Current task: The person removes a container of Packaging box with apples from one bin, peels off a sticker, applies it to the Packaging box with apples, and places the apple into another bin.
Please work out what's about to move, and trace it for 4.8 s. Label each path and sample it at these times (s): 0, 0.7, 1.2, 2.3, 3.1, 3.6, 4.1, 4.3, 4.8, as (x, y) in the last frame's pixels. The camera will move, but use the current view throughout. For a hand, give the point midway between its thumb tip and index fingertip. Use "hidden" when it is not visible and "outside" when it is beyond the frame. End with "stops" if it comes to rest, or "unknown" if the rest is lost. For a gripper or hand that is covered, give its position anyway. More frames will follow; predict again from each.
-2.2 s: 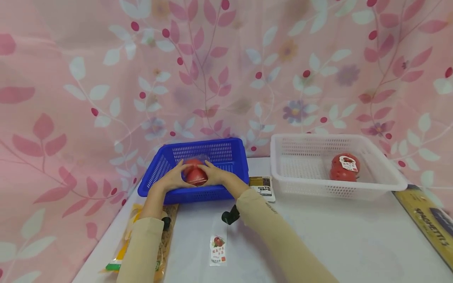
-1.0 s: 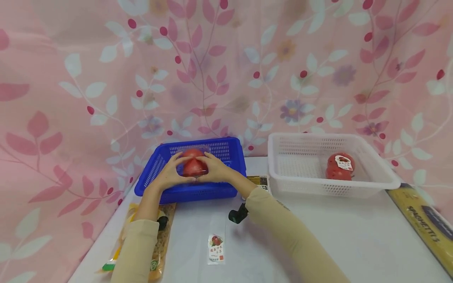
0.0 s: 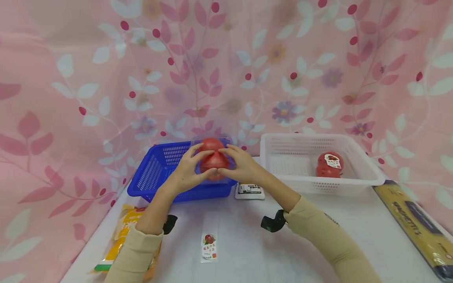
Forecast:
clear plastic box of red apples: (212, 158) (240, 178) (255, 213) (259, 240) stops
fruit label sticker: (209, 246) (209, 246) (209, 246) (209, 246) (209, 246) (210, 246) (214, 249) (217, 249) (237, 230)
white sticker backing strip: (210, 239) (210, 239) (210, 239) (210, 239) (210, 239) (211, 241) (217, 247) (218, 246) (236, 220)
left hand: (212, 162) (239, 190) (251, 233) (253, 262) (203, 239) (208, 245) (214, 244) (216, 241) (235, 221)
right hand: (216, 161) (248, 189) (268, 232) (271, 257) (274, 254) (274, 254) (273, 254) (270, 252) (257, 230)

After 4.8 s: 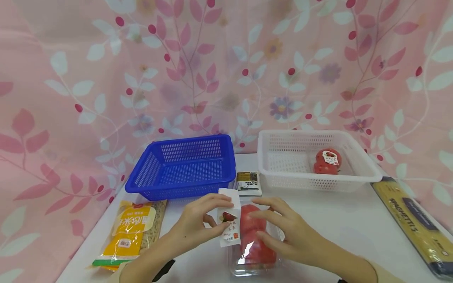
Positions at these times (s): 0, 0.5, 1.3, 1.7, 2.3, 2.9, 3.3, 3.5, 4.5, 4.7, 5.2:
fruit label sticker: (230, 226) (247, 229) (245, 228) (256, 240) (257, 220) (254, 225) (255, 226) (255, 227) (255, 233) (254, 233) (255, 228)
white sticker backing strip: (229, 217) (246, 209) (229, 203) (209, 219) (204, 244) (203, 227) stops
left hand: (230, 218) (246, 215) (222, 207) (208, 211) (207, 229) (216, 217) (246, 234) (250, 241) (245, 253) (245, 253) (235, 233)
right hand: (251, 227) (248, 216) (249, 236) (253, 231) (256, 212) (253, 218) (253, 218) (253, 219) (249, 224) (247, 227) (252, 242)

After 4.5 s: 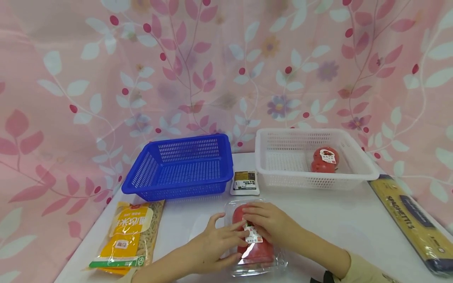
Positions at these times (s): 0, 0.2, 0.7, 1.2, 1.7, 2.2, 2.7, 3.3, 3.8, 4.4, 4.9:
clear plastic box of red apples: (255, 237) (255, 237) (255, 237) (252, 235) (254, 235) (256, 231) (266, 207) (285, 163) (288, 149) (286, 153) (286, 156)
fruit label sticker: (253, 233) (252, 233) (252, 228) (252, 228) (253, 228) (258, 225) (268, 201) (287, 155) (289, 139) (288, 146) (287, 150)
left hand: (242, 253) (242, 254) (232, 233) (242, 240) (248, 248) (253, 248) (266, 223) (283, 176) (287, 154) (287, 160) (286, 163)
right hand: (247, 223) (244, 227) (250, 242) (258, 240) (255, 244) (256, 241) (266, 216) (286, 170) (289, 150) (288, 155) (288, 158)

